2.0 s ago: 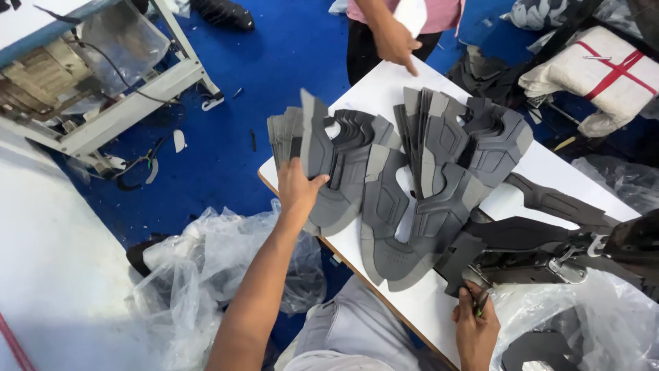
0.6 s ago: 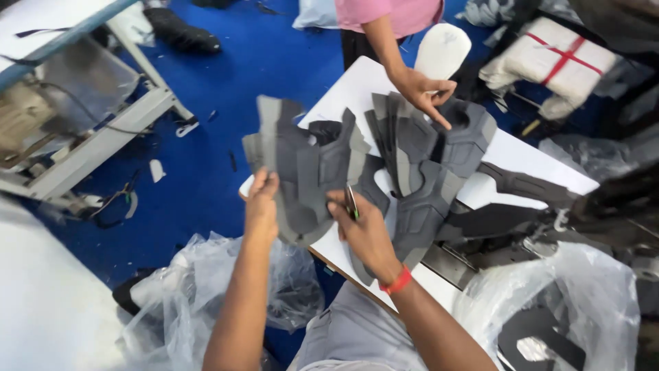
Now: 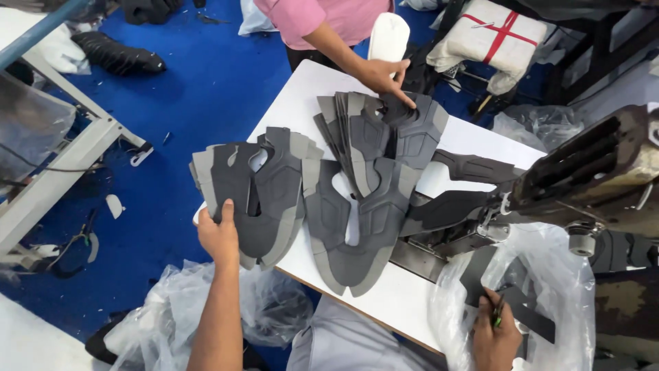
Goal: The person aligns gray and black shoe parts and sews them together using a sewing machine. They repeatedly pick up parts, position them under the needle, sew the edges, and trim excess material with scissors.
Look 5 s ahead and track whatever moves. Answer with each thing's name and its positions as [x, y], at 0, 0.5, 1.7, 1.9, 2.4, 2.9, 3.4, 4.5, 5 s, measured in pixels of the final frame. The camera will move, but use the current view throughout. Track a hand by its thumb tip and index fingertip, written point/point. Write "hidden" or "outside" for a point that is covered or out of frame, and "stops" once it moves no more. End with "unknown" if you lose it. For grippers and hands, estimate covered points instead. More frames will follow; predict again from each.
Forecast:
green-handled thread snips: [498, 312] [493, 314] [486, 311] [486, 310] [487, 309] stops
left hand: [230, 200]/[220, 201] [229, 200]/[219, 203] [228, 197]/[219, 199] [228, 197]/[219, 200] [227, 197]/[218, 201] [227, 197]/[218, 200] [227, 199]/[216, 202] [226, 198]/[215, 202] [293, 231]/[287, 226]

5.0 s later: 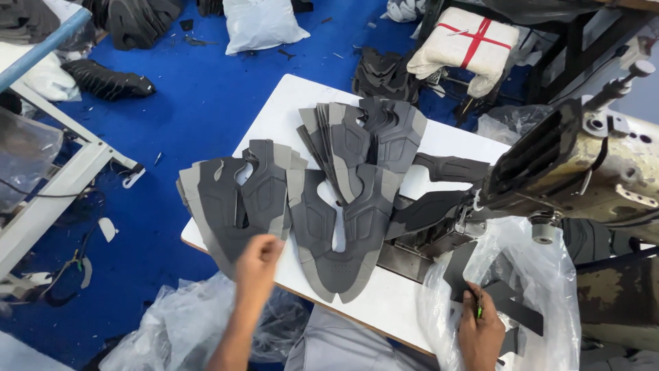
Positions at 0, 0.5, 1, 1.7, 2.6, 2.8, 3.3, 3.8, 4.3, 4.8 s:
gray and black shoe upper: [340, 235] [349, 236] [354, 211] [279, 185] [247, 202] [233, 160] [362, 145] [364, 141] stops
left hand: [281, 244]/[275, 239] [334, 247]/[322, 238] [329, 235]/[324, 214] [262, 221]/[253, 194] [222, 209]/[215, 198] [223, 177]/[216, 155] [351, 155]/[319, 142] [365, 194]/[341, 173] [261, 213]/[248, 199] [243, 221]/[201, 215]

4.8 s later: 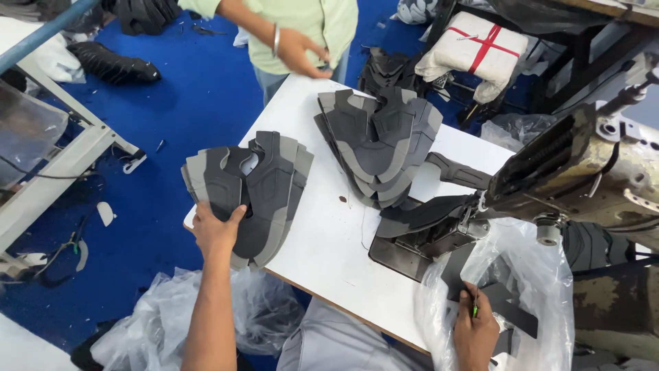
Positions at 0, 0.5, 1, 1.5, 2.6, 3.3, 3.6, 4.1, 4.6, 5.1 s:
green-handled thread snips: [475, 307] [477, 306] [475, 306] [475, 306] [469, 304] [485, 304] [464, 321] [323, 224] [319, 233] [303, 203]
stack of gray and black shoe uppers: [247, 199] [255, 198] [261, 195] [258, 203] [257, 198] [262, 202] [259, 208] [259, 206] [258, 206] [248, 196]
black U-shaped lining piece: [486, 292] [487, 292] [485, 292] [487, 292] [483, 288] [488, 282] [469, 288] stops
left hand: [244, 209]/[203, 201] [248, 208]/[204, 187] [245, 197]/[221, 192] [243, 209]/[235, 202] [239, 202]/[229, 194] [244, 205]/[236, 196] [243, 208]/[234, 198] [247, 212]/[213, 202] [237, 210]/[215, 207] [240, 201]/[202, 197]
right hand: [463, 294]/[467, 286] [463, 293]/[468, 285] [463, 293]/[467, 284] [463, 293]/[466, 285] [457, 290]/[463, 282] [469, 292]/[472, 288] [449, 308]/[451, 303] [311, 227]/[309, 226] [305, 232]/[305, 232] [290, 207]/[292, 205]

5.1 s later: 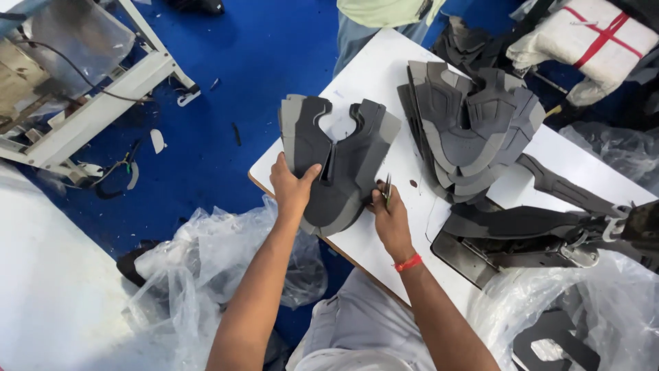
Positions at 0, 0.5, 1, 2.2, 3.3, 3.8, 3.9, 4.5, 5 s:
green-handled thread snips: [387, 192] [495, 344] [524, 355] [523, 369] hidden outside outside outside [453, 370]
stack of gray and black shoe uppers: [333, 167] [341, 163] [342, 173] [353, 183] [336, 149] stops
gray and black shoe upper: hidden [341, 163] [342, 171] [352, 175] outside [441, 318] [443, 320] [460, 337] [453, 323]
black U-shaped lining piece: [551, 335] [507, 317] [539, 333] [546, 347] [529, 343] stops
dark gray embossed side panel: hidden hidden hidden hidden hidden outside outside outside [433, 317]
left hand: [319, 168]/[281, 153] [324, 169]/[295, 147] [305, 155]/[283, 135] [337, 153]/[317, 143] outside/[453, 357] [428, 316]/[434, 305] [426, 312]/[432, 301] [428, 346]/[439, 314] [412, 321]/[423, 319]
right hand: [373, 192]/[373, 189] [480, 326]/[484, 321] [509, 339]/[510, 335] [504, 350]/[507, 339] unknown

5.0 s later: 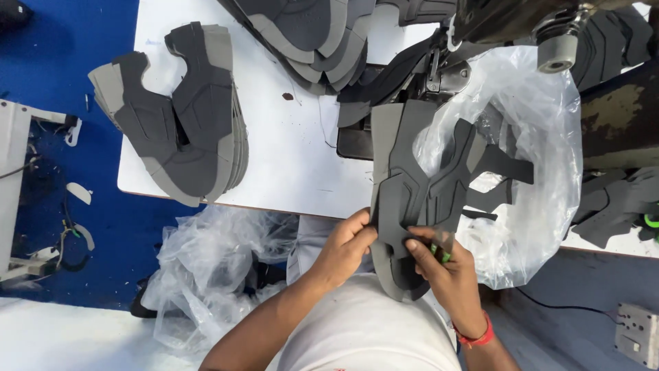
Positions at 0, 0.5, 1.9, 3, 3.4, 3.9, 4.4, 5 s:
green-handled thread snips: [441, 248] [431, 244] [443, 233] [507, 233] [496, 230] [501, 235] [502, 240] [475, 231]
gray and black shoe upper: [422, 201] [417, 201] [406, 203] [407, 202] [414, 200] [416, 196] stops
dark gray embossed side panel: [396, 211] [392, 206] [383, 204] [374, 200] [374, 198] [373, 192] [374, 191] [379, 186]
left hand: [377, 230]/[389, 219] [382, 230]/[388, 218] [381, 227]/[381, 208] [394, 235]/[393, 228] [393, 229]/[393, 221] [392, 226]/[390, 217] [395, 226]/[390, 220] [387, 217]/[378, 204]
right hand: [413, 244]/[412, 233] [402, 241]/[402, 229] [424, 238]/[413, 217] [471, 225]/[470, 214] [461, 228]/[463, 205] [456, 232]/[467, 207] [459, 234]/[467, 212] [449, 226]/[454, 238]

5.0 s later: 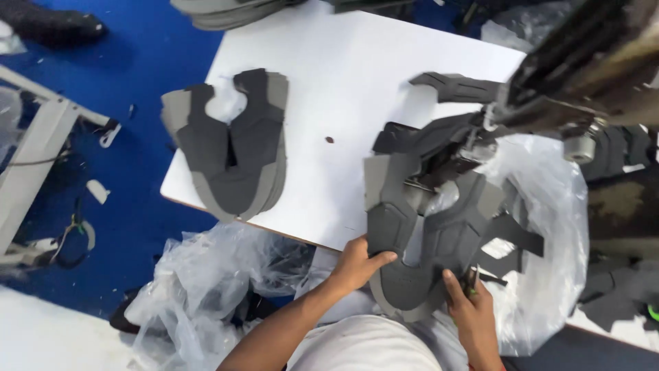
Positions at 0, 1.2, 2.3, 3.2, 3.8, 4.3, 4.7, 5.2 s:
green-handled thread snips: [472, 282] [405, 275] [441, 291] [488, 321] [501, 321] [508, 319] stops
gray and black shoe upper: [422, 239] [219, 302] [341, 211] [421, 257] [436, 256] [443, 255] stops
dark gray embossed side panel: [390, 227] [208, 297] [292, 201] [374, 251] [393, 248] [402, 244] stops
left hand: [395, 255]/[387, 243] [234, 304]/[228, 301] [315, 239]/[312, 217] [389, 287]/[387, 280] [408, 279]/[402, 272] [417, 281]/[412, 277] stops
right hand: [448, 274]/[452, 287] [376, 277]/[381, 268] [440, 279]/[409, 274] [454, 305]/[463, 299] [469, 304]/[474, 300] [476, 304]/[480, 299] [477, 301]/[482, 293] [476, 300]/[482, 291]

